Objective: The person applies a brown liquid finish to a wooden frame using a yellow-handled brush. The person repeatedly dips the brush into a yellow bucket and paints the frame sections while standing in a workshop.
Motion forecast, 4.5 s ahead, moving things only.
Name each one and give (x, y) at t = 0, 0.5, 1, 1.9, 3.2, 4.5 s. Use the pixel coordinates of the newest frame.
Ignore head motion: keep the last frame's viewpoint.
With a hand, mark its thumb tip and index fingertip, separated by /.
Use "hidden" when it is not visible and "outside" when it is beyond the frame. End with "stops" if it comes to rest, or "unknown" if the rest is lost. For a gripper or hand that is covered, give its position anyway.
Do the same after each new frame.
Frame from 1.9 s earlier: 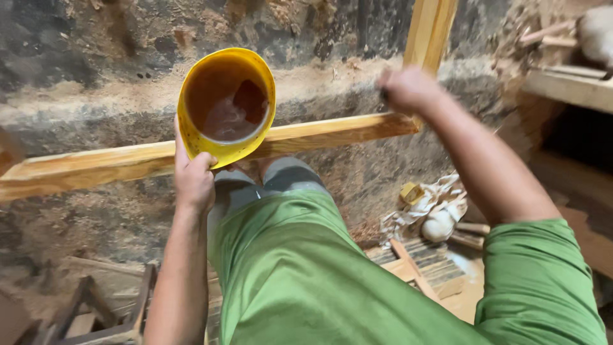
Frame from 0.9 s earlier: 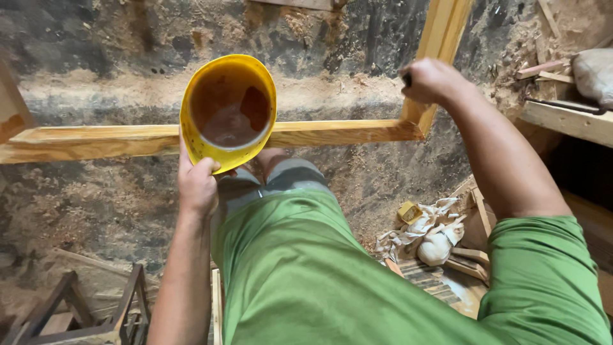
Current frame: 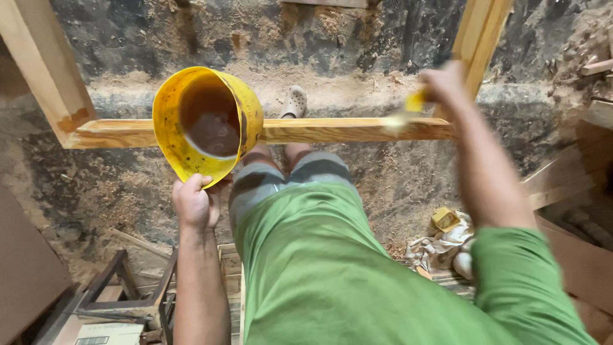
yellow plastic bucket: (208, 125) (169, 146) (31, 178) outside outside outside
yellow-handled paintbrush: (415, 101) (281, 104) (109, 135) outside (78, 132) (185, 197)
left hand: (206, 176)/(209, 157) (176, 198)/(185, 186) (49, 227)/(56, 209) (2, 237)/outside outside outside
right hand: (419, 82)/(426, 81) (269, 86)/(276, 81) (118, 133)/(120, 126) outside (70, 126)/(77, 126) (212, 210)/(206, 209)

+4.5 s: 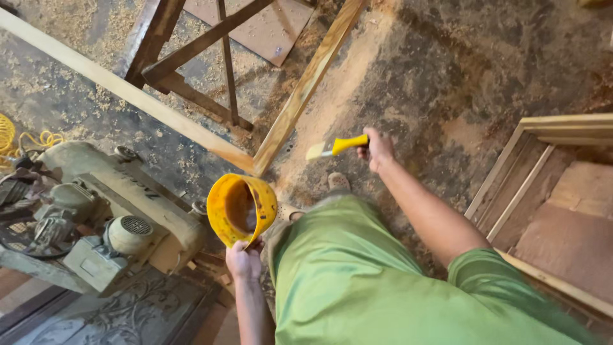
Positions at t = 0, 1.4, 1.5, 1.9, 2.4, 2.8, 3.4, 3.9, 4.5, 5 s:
yellow plastic bucket: (241, 209) (286, 211) (285, 212) (278, 212) (277, 211) (276, 207) (281, 208) (291, 213) (301, 245) (298, 239)
yellow-handled paintbrush: (341, 145) (288, 206) (292, 204) (286, 209) (301, 202) (297, 200) (306, 183) (329, 116) (284, 192) (295, 169)
left hand: (245, 242)/(240, 230) (283, 238)/(259, 226) (282, 238)/(258, 226) (273, 238)/(250, 223) (270, 237)/(251, 223) (273, 236)/(251, 221) (289, 236)/(267, 227) (304, 237)/(283, 228) (316, 270)/(301, 262) (311, 264)/(294, 255)
right hand: (364, 132)/(360, 137) (296, 207)/(300, 198) (299, 207)/(302, 198) (294, 212)/(297, 204) (317, 207)/(313, 198) (315, 205)/(307, 196) (322, 183)/(315, 177) (339, 121)/(333, 120) (300, 192)/(291, 187) (306, 177)/(304, 177)

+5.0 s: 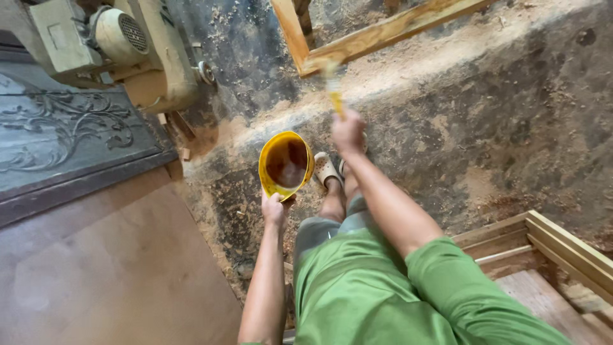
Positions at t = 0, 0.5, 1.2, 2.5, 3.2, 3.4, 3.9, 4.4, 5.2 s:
yellow plastic bucket: (286, 166) (294, 175) (364, 138) (406, 122) (448, 99) (471, 88) (511, 83) (510, 90) (477, 107)
yellow-handled paintbrush: (336, 98) (439, 59) (546, 28) (586, 9) outside (552, 22) outside outside outside
left hand: (282, 196)/(272, 177) (287, 202)/(275, 179) (358, 167)/(352, 151) (396, 152)/(388, 133) (438, 127)/(428, 106) (464, 118)/(458, 103) (505, 112)/(494, 94) (507, 120)/(493, 101) (473, 137)/(460, 119)
right hand: (341, 114)/(338, 113) (433, 76)/(430, 78) (523, 44)/(519, 41) (565, 25)/(558, 23) outside (572, 27)/(565, 16) outside outside outside

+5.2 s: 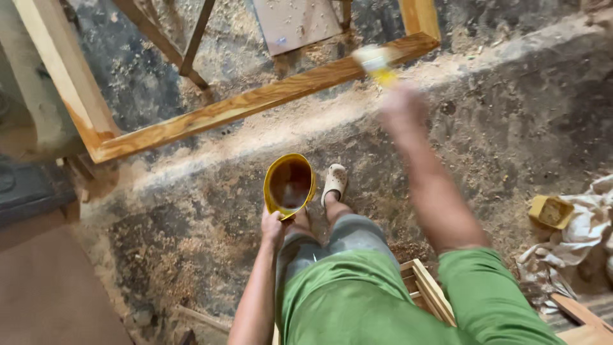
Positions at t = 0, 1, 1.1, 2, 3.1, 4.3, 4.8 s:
yellow plastic bucket: (289, 185) (272, 197) (271, 197) (236, 209) (113, 229) outside outside
yellow-handled paintbrush: (383, 74) (302, 120) (348, 105) (321, 106) (113, 151) outside outside
left hand: (281, 213)/(276, 195) (264, 225)/(255, 203) (263, 227)/(253, 206) (241, 240)/(246, 233) (121, 260)/(117, 246) outside outside
right hand: (387, 94)/(387, 95) (331, 128)/(331, 127) (363, 112)/(361, 111) (323, 121)/(323, 125) (124, 159)/(119, 144) outside outside

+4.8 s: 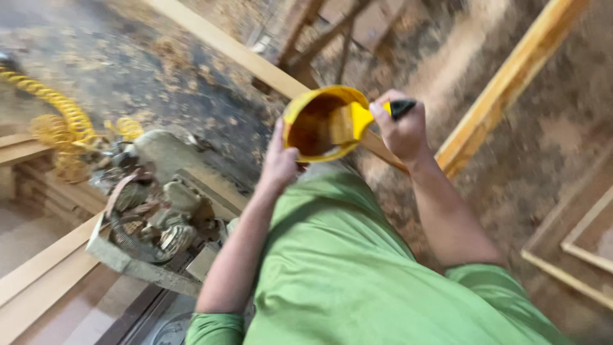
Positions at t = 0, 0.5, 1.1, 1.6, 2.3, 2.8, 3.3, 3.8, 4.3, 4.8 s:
yellow plastic bucket: (325, 124) (341, 95) (300, 82) (284, 80) (281, 83) (262, 78) (210, 38) (182, 22) (185, 14) (186, 21)
yellow-handled paintbrush: (362, 118) (459, 110) (424, 135) (442, 143) (432, 138) (359, 90) (408, 124) (393, 118) (306, 70) (362, 99)
left hand: (295, 158)/(280, 121) (309, 119)/(303, 84) (275, 107)/(276, 79) (259, 103)/(261, 78) (256, 103)/(257, 82) (242, 105)/(242, 88) (200, 74)/(199, 58) (175, 60)/(179, 46) (169, 48)/(170, 31) (152, 42)/(157, 23)
right hand: (375, 107)/(376, 113) (497, 101)/(484, 111) (417, 123)/(425, 128) (437, 129)/(443, 133) (433, 120)/(439, 125) (374, 76)/(375, 83) (413, 105)/(415, 109) (398, 100)/(397, 103) (322, 59)/(323, 65) (370, 85)/(373, 86)

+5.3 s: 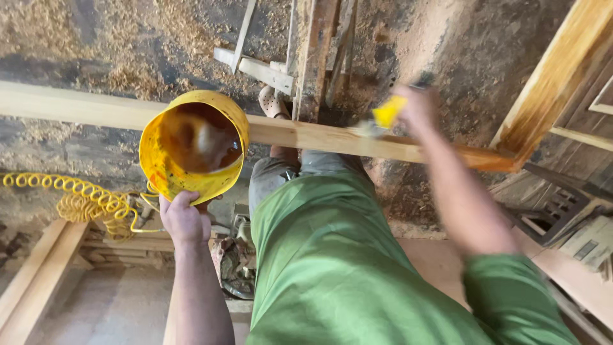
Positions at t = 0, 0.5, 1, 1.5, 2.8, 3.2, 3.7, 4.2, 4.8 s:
yellow plastic bucket: (194, 146) (180, 145) (176, 141) (180, 146) (213, 132) (211, 129) (208, 126) (190, 128) (175, 119)
yellow-handled paintbrush: (388, 112) (305, 90) (522, 144) (488, 117) (203, 163) (221, 138) (310, 125) (404, 157) (372, 159)
left hand: (192, 192)/(177, 166) (189, 194)/(168, 162) (186, 196)/(166, 157) (186, 195)/(170, 160) (196, 174)/(161, 135) (188, 169)/(155, 126) (185, 168)/(157, 123) (175, 170)/(170, 143) (158, 167)/(160, 139)
right hand: (394, 88)/(392, 91) (323, 77)/(324, 80) (530, 124)/(535, 126) (501, 106)/(502, 111) (217, 158)/(224, 153) (229, 128)/(237, 132) (348, 115)/(345, 119) (424, 159)/(427, 160) (365, 167)/(368, 171)

